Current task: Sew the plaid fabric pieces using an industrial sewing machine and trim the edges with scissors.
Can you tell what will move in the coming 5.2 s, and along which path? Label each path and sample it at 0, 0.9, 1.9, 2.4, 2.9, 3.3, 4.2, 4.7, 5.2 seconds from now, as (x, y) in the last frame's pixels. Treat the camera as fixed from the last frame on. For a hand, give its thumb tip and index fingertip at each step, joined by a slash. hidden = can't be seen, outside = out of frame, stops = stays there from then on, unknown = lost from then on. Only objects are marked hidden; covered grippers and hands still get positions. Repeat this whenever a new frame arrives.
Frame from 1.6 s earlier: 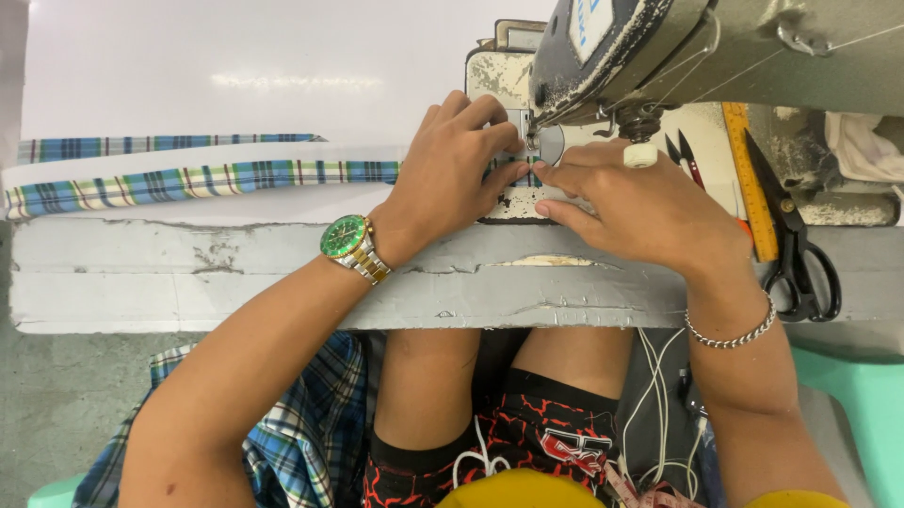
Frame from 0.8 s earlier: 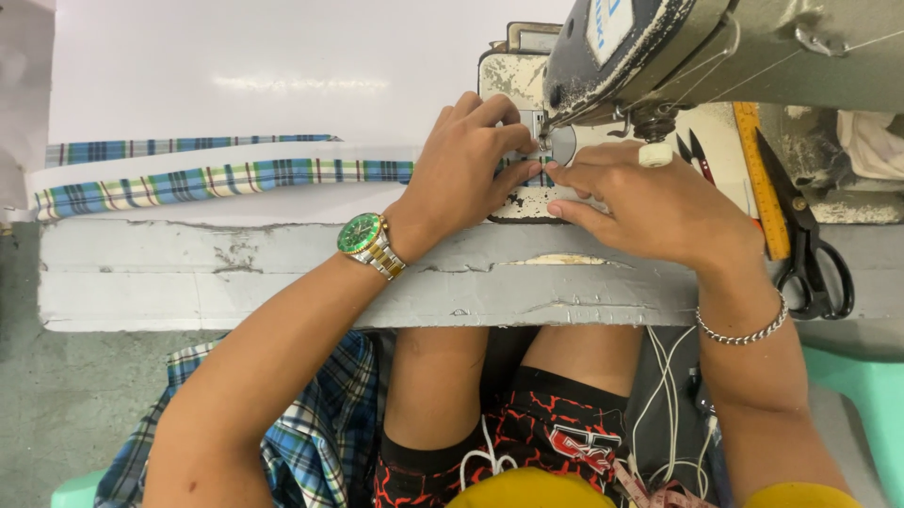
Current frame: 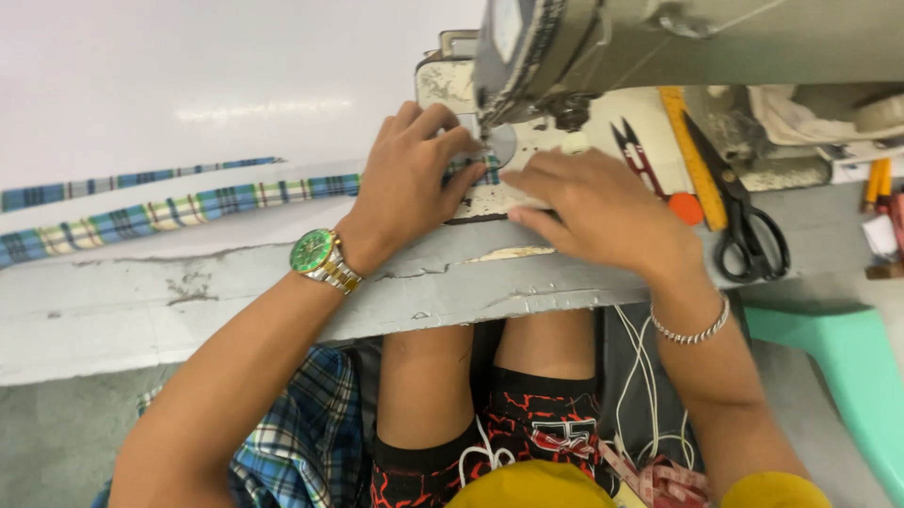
folded blue plaid fabric strip: (243, 198) (231, 194) (292, 191) (290, 187) (279, 191) (277, 189) (237, 190) stops
right hand: (516, 217)/(506, 182) (811, 256)/(807, 248) (818, 277)/(795, 270) (748, 296)/(753, 291) (778, 304)/(770, 289) outside/(870, 263) (862, 260)/(848, 272) (586, 175)/(588, 118) (556, 129)/(598, 134)

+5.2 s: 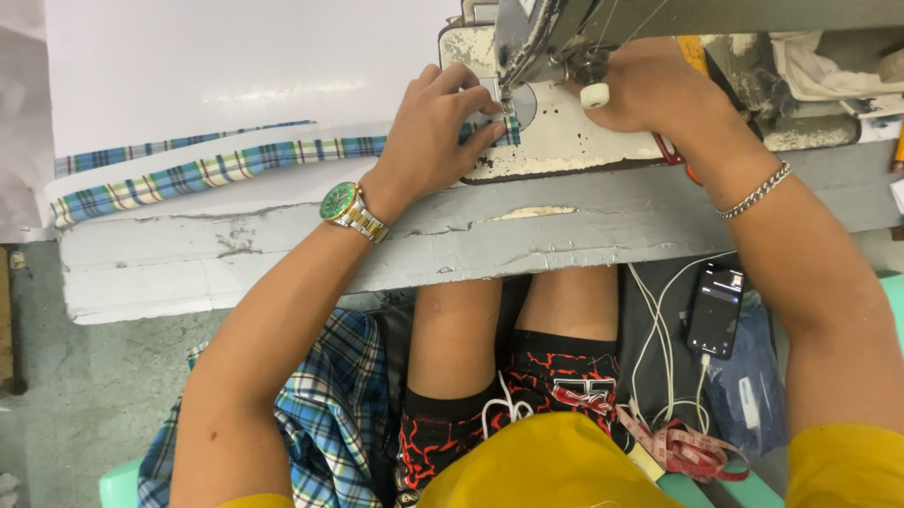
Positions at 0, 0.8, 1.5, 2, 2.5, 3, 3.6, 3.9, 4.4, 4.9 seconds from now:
folded blue plaid fabric strip: (285, 152) (284, 154) (283, 143) (321, 148) stops
right hand: (580, 93)/(621, 96) (554, 87)/(564, 94) (843, 228)/(817, 210) (733, 313)/(760, 296) (733, 300)/(753, 285) (725, 304)/(744, 291) (710, 338)/(763, 296) (708, 344)/(765, 294) (713, 329)/(762, 289) (710, 332)/(739, 307)

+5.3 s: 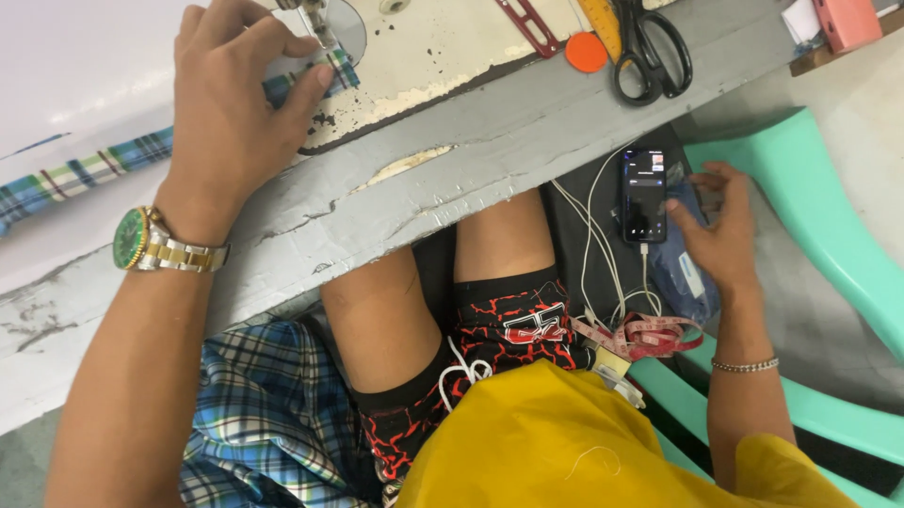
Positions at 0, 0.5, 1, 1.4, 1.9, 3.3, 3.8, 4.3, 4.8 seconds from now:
folded blue plaid fabric strip: (79, 175) (41, 188) (47, 177) (51, 172) (56, 172) (50, 175) (57, 170) (46, 162) (48, 161)
right hand: (671, 204)/(703, 170) (454, 153)/(454, 89) (633, 50)/(638, 37) (617, 38)/outside (640, 16)/outside (642, 14)/outside (648, 11)/outside (655, 2)/outside (643, 8)/outside

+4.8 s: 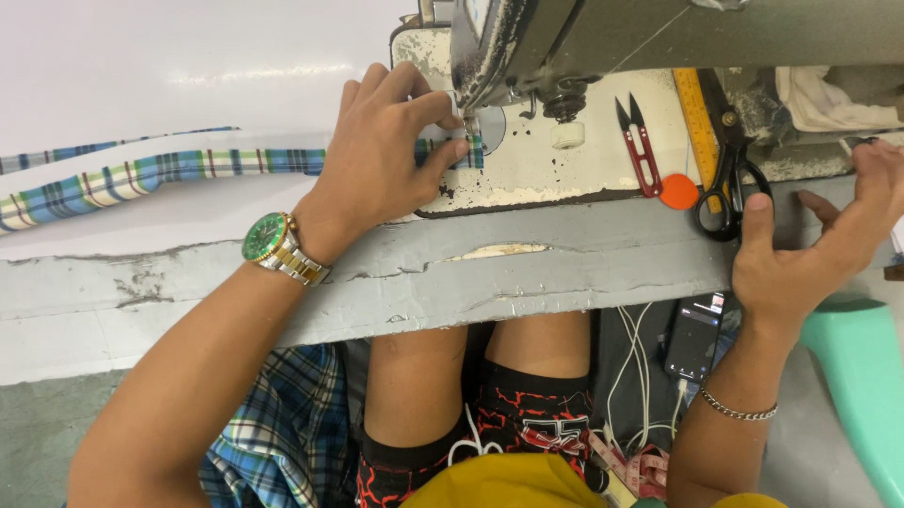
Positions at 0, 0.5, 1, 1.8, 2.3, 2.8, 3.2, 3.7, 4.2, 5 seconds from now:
folded blue plaid fabric strip: (212, 164) (209, 163) (212, 161) (208, 163) (211, 158) (211, 158) (210, 158) (207, 161) (206, 142) (210, 149)
left hand: (463, 145)/(447, 134) (464, 137)/(446, 129) (466, 144)/(447, 128) (464, 135)/(446, 125) (465, 144)/(448, 131) (466, 149)/(448, 137) (464, 145)/(446, 133) (461, 129)/(442, 119) (463, 115)/(436, 106) (462, 119)/(439, 112)
right hand: (759, 192)/(857, 150) (759, 193)/(859, 153) (766, 191)/(860, 152) (779, 189)/(826, 167) (781, 189)/(828, 161) (782, 191)/(832, 158) (765, 189)/(874, 144) (767, 193)/(867, 150) (772, 196)/(866, 155) (780, 191)/(819, 167)

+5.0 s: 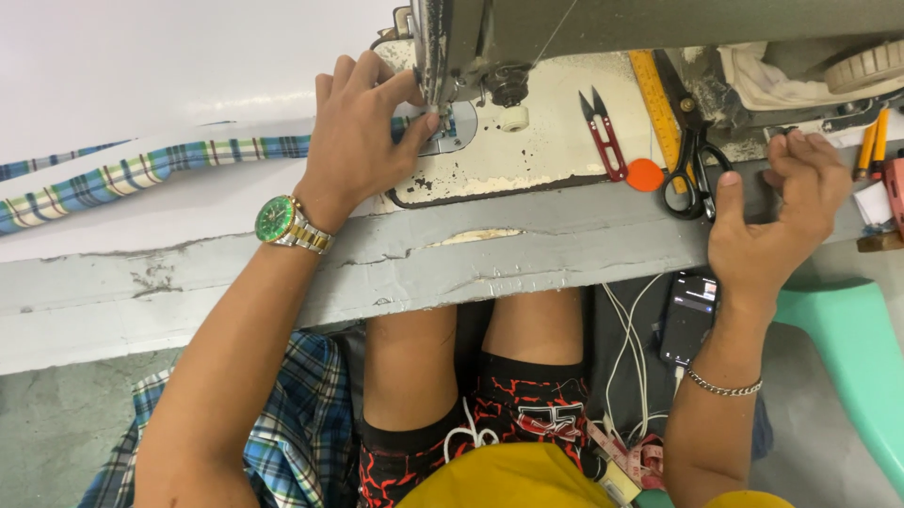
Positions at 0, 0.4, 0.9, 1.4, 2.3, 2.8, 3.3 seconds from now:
right hand: (732, 167)/(768, 142) (734, 166)/(771, 141) (743, 167)/(771, 141) (756, 166)/(773, 141) (776, 175)/(772, 147) stops

